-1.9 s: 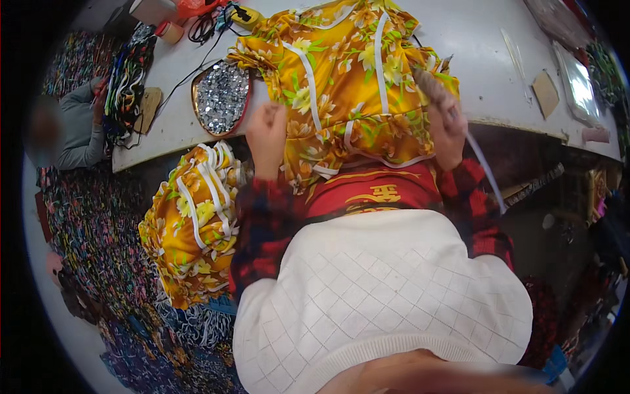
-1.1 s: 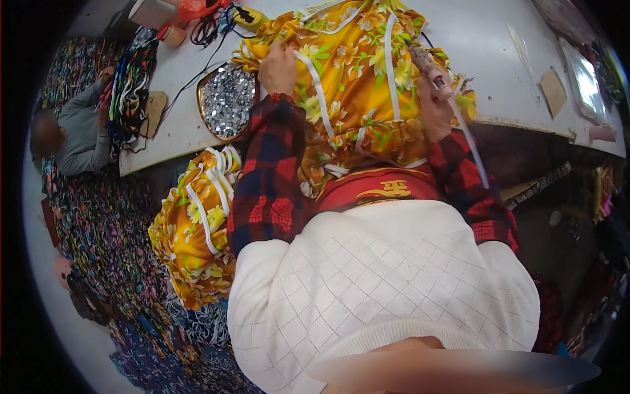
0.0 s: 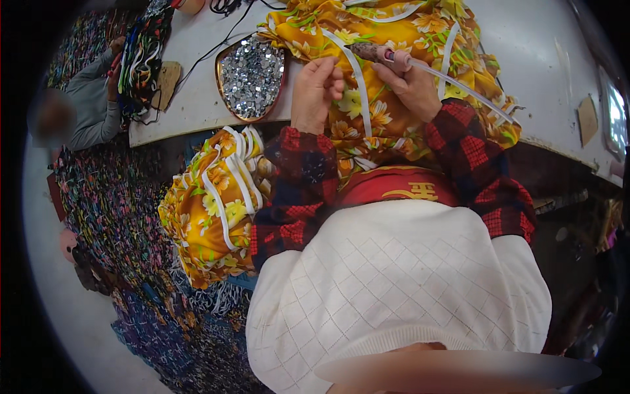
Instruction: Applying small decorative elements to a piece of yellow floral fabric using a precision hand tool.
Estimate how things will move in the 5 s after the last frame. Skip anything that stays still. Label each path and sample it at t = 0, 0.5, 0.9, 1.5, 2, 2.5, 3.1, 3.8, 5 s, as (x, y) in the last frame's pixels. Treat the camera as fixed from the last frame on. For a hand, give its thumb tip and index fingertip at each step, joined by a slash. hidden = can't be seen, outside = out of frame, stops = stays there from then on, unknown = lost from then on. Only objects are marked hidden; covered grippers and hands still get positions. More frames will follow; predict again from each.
pink hot glue gun: (386, 57) (381, 56) (390, 62) (417, 118) (411, 115) (416, 114) (421, 109) (402, 86) (424, 99)
left hand: (323, 58)/(330, 58) (332, 47)/(332, 44) (339, 49)/(336, 51) (328, 105)/(336, 100) (350, 113)/(351, 108) (353, 110)/(355, 107) (345, 96)/(347, 92) (352, 76)/(351, 76) (267, 79)/(260, 81)
right hand: (379, 68)/(381, 57) (375, 67)/(376, 56) (384, 73)/(389, 65) (409, 131)/(411, 125) (406, 129)/(405, 124) (409, 128)/(410, 123) (412, 121)/(412, 116) (394, 101)/(398, 89) (415, 112)/(417, 102)

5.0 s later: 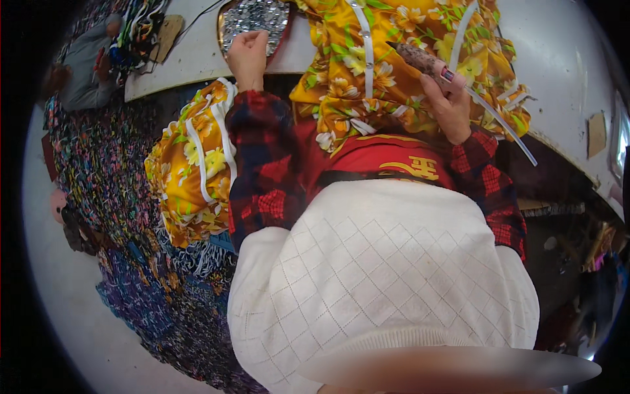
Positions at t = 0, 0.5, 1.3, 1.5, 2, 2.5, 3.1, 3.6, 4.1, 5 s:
pink hot glue gun: (433, 67) (452, 73) (485, 53) (487, 54) (490, 58) (493, 95) (475, 114) (478, 113) (481, 91) (487, 90)
left hand: (269, 31)/(261, 34) (225, 35)/(228, 36) (442, 11)/(439, 11) (454, 14)/(449, 13) (456, 17)/(451, 18) (433, 26)/(435, 27) (441, 76)/(437, 75) (441, 77)/(435, 77) (433, 45)/(435, 42) (435, 35)/(432, 34)
right hand: (422, 78)/(424, 69) (442, 82)/(446, 78) (470, 67)/(473, 59) (476, 61)/(479, 66) (476, 63)/(482, 60) (482, 101)/(484, 104) (461, 126)/(465, 118) (464, 122)/(469, 114) (468, 100)/(474, 93) (475, 94)/(476, 94)

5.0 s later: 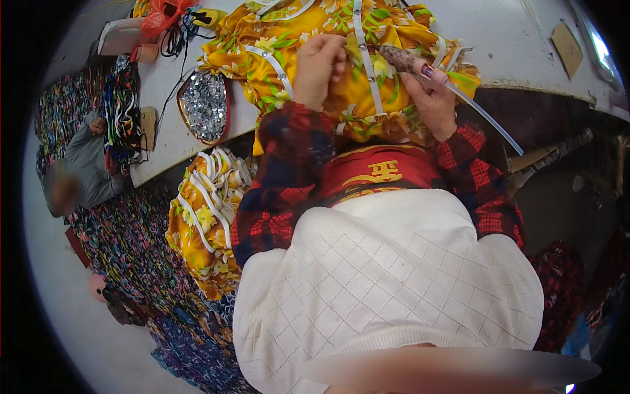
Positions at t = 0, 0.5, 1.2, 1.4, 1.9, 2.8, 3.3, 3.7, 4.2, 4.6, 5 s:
pink hot glue gun: (415, 66) (416, 73) (422, 65) (390, 63) (397, 88) (290, 43) (287, 41) (291, 43) (332, 83) stops
yellow floral garment with white trim: (335, 59) (333, 64) (201, 204) (206, 222) stops
left hand: (342, 42)/(343, 42) (229, 47)/(235, 44) (142, 318)/(141, 313) (161, 313)/(157, 305) (302, 106)/(303, 107) (234, 65)/(239, 59) (255, 50)/(258, 51) (263, 50)/(265, 52) (256, 98)/(263, 90) (275, 104)/(281, 97) (285, 100)/(288, 96)
right hand: (404, 77)/(408, 76) (404, 86)/(405, 77) (414, 76)/(417, 72) (382, 77)/(385, 70) (393, 99)/(400, 95) (287, 57)/(291, 48) (284, 57)/(292, 49) (289, 58)/(295, 51) (330, 97)/(335, 92) (331, 104)/(333, 95) (334, 103)/(338, 97)

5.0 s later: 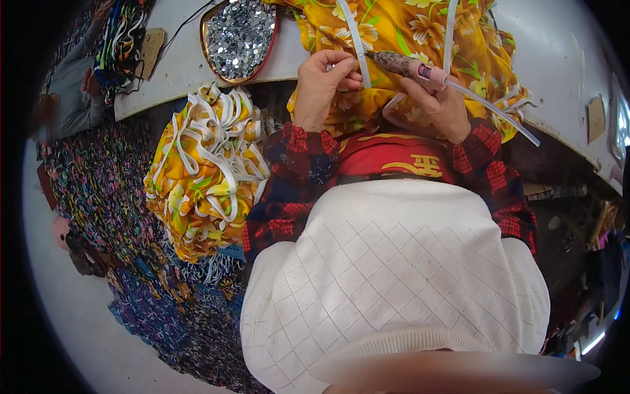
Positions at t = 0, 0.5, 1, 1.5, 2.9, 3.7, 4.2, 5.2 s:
pink hot glue gun: (412, 68) (423, 65) (405, 66) (404, 38) (486, 35) (483, 33) (496, 44) (477, 94)
left hand: (349, 60)/(351, 57) (304, 43)/(312, 41) (323, 59)/(327, 54) (321, 27)/(325, 22) (369, 1)/outside outside outside (435, 60)/(431, 59)
right hand: (406, 86)/(407, 79) (412, 78)/(413, 74) (401, 83)/(407, 78) (398, 54)/(399, 50) (475, 46)/(480, 46) (473, 38)/(477, 35) (483, 49)/(485, 54) (467, 104)/(468, 98)

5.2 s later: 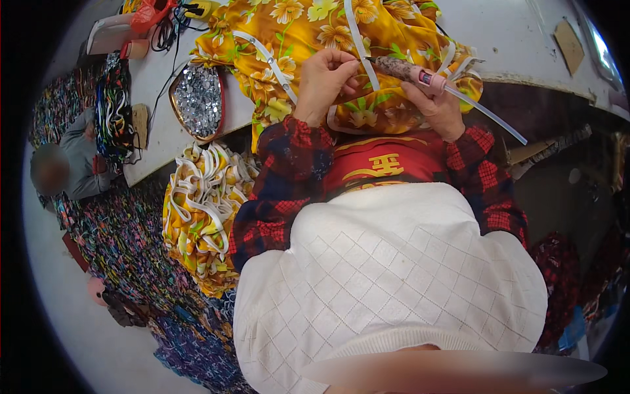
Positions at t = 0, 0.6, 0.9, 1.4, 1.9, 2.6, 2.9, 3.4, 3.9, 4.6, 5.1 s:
pink hot glue gun: (413, 74) (424, 69) (417, 65) (421, 63) (407, 47) (403, 41) (405, 41) (408, 40) (408, 40) (422, 35) (423, 23)
yellow floral garment with white trim: (323, 44) (323, 44) (323, 44) (323, 44) (323, 44) (323, 44) (323, 44) (323, 44) (323, 44) (320, 55) (189, 240)
left hand: (356, 61)/(355, 61) (306, 32)/(314, 36) (334, 58)/(335, 60) (360, 53)/(348, 61) (330, 54)/(340, 52) (344, 28)/(345, 29) (349, 26)/(348, 29) (345, 23)/(340, 32) (256, 21)/(258, 24) (189, 64)/(188, 65) (147, 330)/(150, 334)
right hand: (405, 89)/(407, 82) (413, 83)/(413, 73) (407, 79)/(406, 69) (409, 77)/(410, 66) (397, 62)/(398, 54) (392, 54)/(395, 44) (395, 53)/(397, 44) (398, 52)/(399, 42) (400, 54)/(404, 52) (413, 46)/(415, 47) (413, 34)/(415, 32)

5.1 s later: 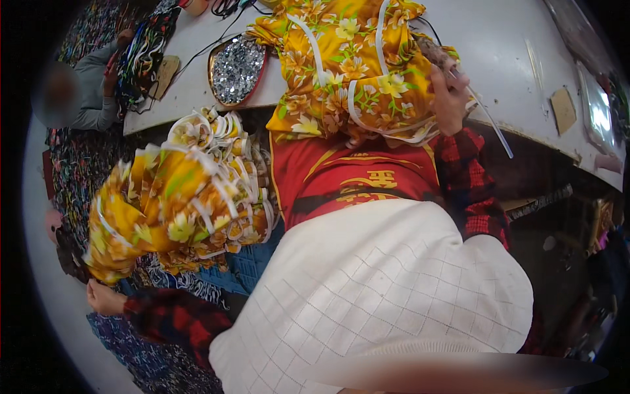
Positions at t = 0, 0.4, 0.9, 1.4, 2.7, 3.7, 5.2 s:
pink hot glue gun: (443, 62) (447, 74) (461, 64) (459, 70) (337, 47) (373, 77) (365, 95)
yellow floral garment with white trim: (162, 207) (188, 192) stops
yellow floral garment with white trim: (352, 67) (351, 64) (358, 68) (360, 78) stops
left hand: (87, 272)/(89, 278) (292, 99)/(283, 94) (285, 92)/(277, 90) (260, 91)/(263, 94) (303, 46)/(304, 48) (234, 85)/(228, 85) (308, 89)/(316, 84)
right hand: (433, 68)/(435, 69) (437, 82)/(446, 80) (451, 73)/(455, 76) (452, 75)/(451, 83) (332, 55)/(337, 49) (367, 89)/(367, 82) (358, 107)/(361, 103)

